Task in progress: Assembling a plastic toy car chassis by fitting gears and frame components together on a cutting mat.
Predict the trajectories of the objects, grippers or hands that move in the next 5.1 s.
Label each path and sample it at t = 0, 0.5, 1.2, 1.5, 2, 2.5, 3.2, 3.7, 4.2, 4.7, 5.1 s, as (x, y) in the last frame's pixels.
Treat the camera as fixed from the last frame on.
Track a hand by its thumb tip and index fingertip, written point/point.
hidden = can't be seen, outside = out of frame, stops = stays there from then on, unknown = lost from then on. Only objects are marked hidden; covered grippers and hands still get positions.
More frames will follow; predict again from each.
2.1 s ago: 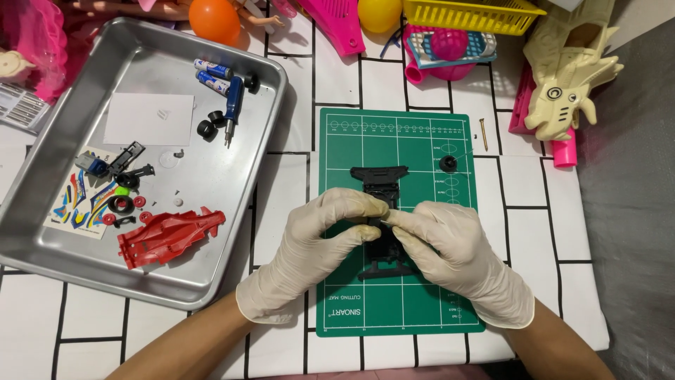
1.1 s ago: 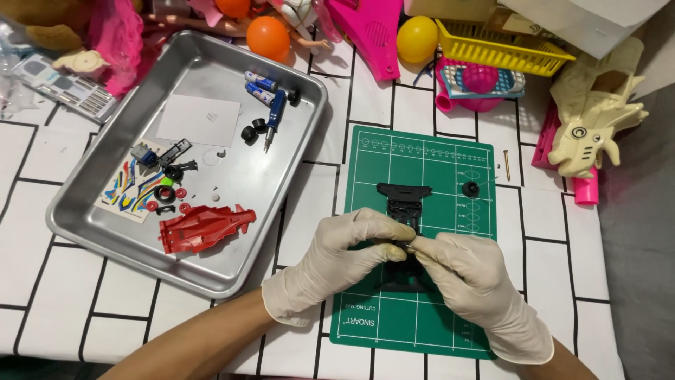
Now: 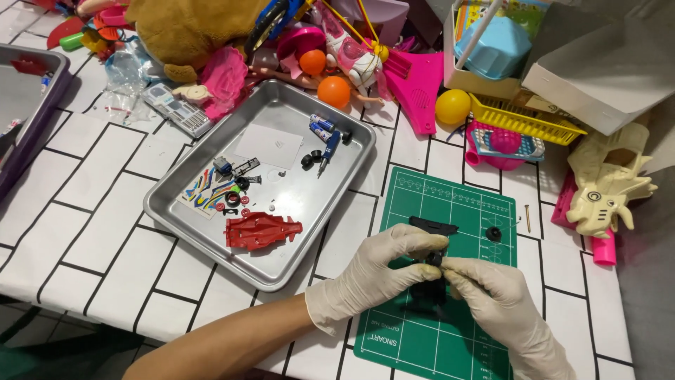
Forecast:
black wheel hub with axle: (435, 259) (432, 263) (432, 265) (432, 267) (432, 270) (438, 273) (435, 265) (435, 266) (430, 268) (432, 267) (439, 272)
left hand: (436, 275)/(442, 241) (435, 272)/(440, 252) (434, 273)/(439, 255) (435, 272)/(430, 272) (432, 285)/(440, 257) (432, 272)/(448, 256) (443, 270)/(450, 248) (446, 279)/(447, 242) (435, 280)/(439, 254) (441, 274)/(447, 249) (439, 271)/(449, 250)
right hand: (449, 279)/(444, 264) (447, 279)/(440, 268) (448, 278)/(443, 267) (451, 276)/(446, 271) (443, 283)/(438, 273) (449, 286)/(446, 300) (460, 287)/(435, 281) (448, 278)/(429, 278) (441, 279)/(433, 276) stops

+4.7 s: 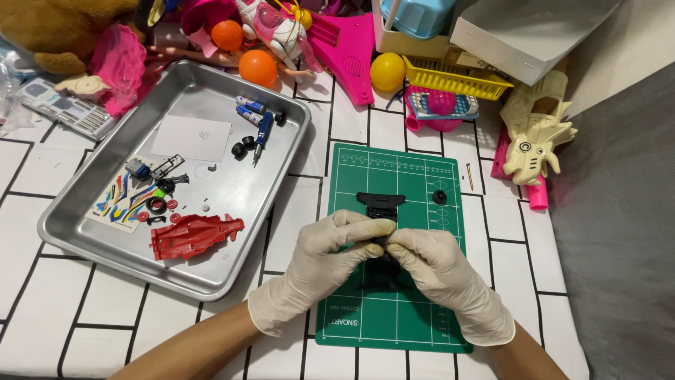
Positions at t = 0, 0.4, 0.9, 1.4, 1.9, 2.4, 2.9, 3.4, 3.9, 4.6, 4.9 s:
black wheel hub with axle: (381, 242) (388, 246) (382, 235) (383, 244) (387, 247) (384, 246) (384, 242) (384, 246) (405, 240) (412, 232) (410, 228)
black rubber tire: (248, 142) (248, 142) (248, 142) (248, 142) (248, 142) (248, 142) (248, 142) (248, 142) (248, 142) (236, 137) (349, 212)
left hand: (388, 249)/(391, 222) (386, 246)/(392, 223) (386, 240)/(387, 213) (387, 248)/(390, 228) (388, 246)/(396, 225) (385, 256)/(385, 232) (384, 257)/(385, 228) (385, 263)/(385, 231) (328, 201)/(329, 152) (235, 142)/(241, 128) (351, 209)/(366, 194)
right hand: (391, 243)/(382, 243) (397, 244)/(384, 245) (394, 238)/(383, 238) (397, 247)/(384, 256) (397, 258)/(388, 279) (396, 258)/(390, 251) (400, 254)/(392, 245) (403, 261)/(393, 245) (411, 246)/(400, 239) (416, 236)/(405, 235) (413, 230)/(403, 230)

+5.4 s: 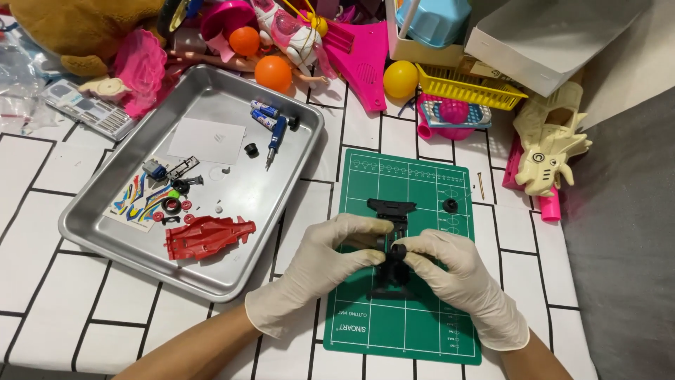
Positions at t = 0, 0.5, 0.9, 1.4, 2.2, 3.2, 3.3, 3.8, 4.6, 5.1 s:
black wheel hub with axle: (398, 251) (392, 256) (391, 259) (391, 262) (389, 258) (392, 263) (391, 262) (390, 262) (387, 254) (386, 242)
black rubber tire: (383, 243) (387, 256) (386, 259) (387, 262) (386, 258) (388, 263) (387, 262) (387, 262) (385, 254) (384, 242)
left hand: (390, 260)/(388, 226) (387, 275)/(390, 244) (387, 276)/(390, 245) (384, 278)/(387, 248) (390, 271)/(387, 245) (390, 274)/(391, 249) (389, 272)/(389, 245) (389, 273)/(388, 249) (388, 265)/(383, 243) (388, 255)/(383, 231)
right hand: (402, 250)/(396, 247) (397, 260)/(395, 252) (396, 262)/(397, 257) (396, 261)/(398, 262) (396, 257)/(391, 260) (398, 260)/(392, 264) (395, 258)/(390, 262) (396, 257)/(390, 259) (394, 251)/(389, 256) (392, 241)/(387, 244)

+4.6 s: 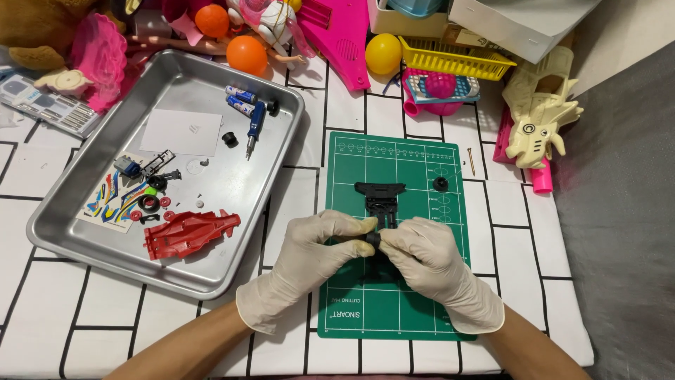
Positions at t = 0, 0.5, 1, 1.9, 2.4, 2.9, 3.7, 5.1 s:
black wheel hub with axle: (374, 239) (375, 229) (375, 213) (371, 223) (367, 223) (368, 221) (370, 226) (436, 202)
black rubber tire: (372, 239) (373, 229) (373, 213) (370, 223) (366, 223) (367, 221) (369, 226) (436, 203)
left hand: (376, 250)/(370, 228) (376, 240)/(369, 215) (376, 223)/(367, 202) (370, 229)/(366, 214) (366, 234)/(364, 223) (374, 230)/(373, 196) (374, 241)/(370, 217) (360, 224)/(365, 200)
right hand: (382, 236)/(376, 240) (379, 225)/(374, 228) (378, 209)/(376, 211) (377, 220)/(374, 224) (375, 222)/(367, 227) (377, 224)/(371, 229) (382, 228)/(374, 232) (446, 192)/(452, 187)

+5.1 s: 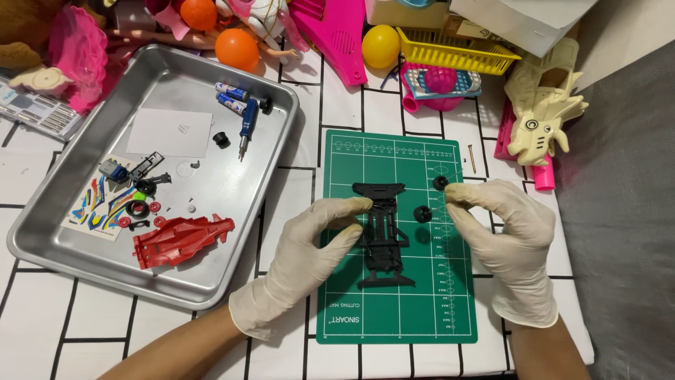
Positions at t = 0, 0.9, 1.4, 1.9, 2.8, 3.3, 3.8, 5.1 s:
small black plastic frame cover: (147, 165) (147, 165) (149, 162) (151, 160) (401, 211) (395, 199) (385, 198) (382, 200)
left hand: (359, 230)/(365, 205) (358, 231)/(367, 212) (220, 168)/(227, 143) (149, 158)/(140, 155) (399, 210)/(391, 199) (388, 201)/(383, 184) (368, 221)/(377, 184) (369, 220)/(372, 196)
right hand: (449, 195)/(455, 191) (457, 190)/(459, 184) (492, 171)/(493, 167) (493, 176)/(498, 174) (403, 229)/(414, 212) (399, 211)/(404, 203) (393, 203)/(390, 197) (396, 205)/(391, 200)

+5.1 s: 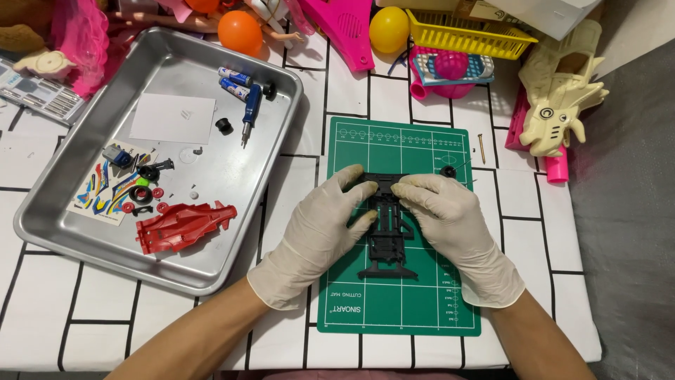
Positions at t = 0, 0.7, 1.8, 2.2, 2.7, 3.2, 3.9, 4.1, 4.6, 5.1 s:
right hand: (400, 196)/(395, 190) (400, 193)/(392, 189) (399, 194)/(392, 191) (401, 193)/(392, 191) (389, 205)/(386, 187) (391, 197)/(386, 185) (403, 196)/(395, 191) stops

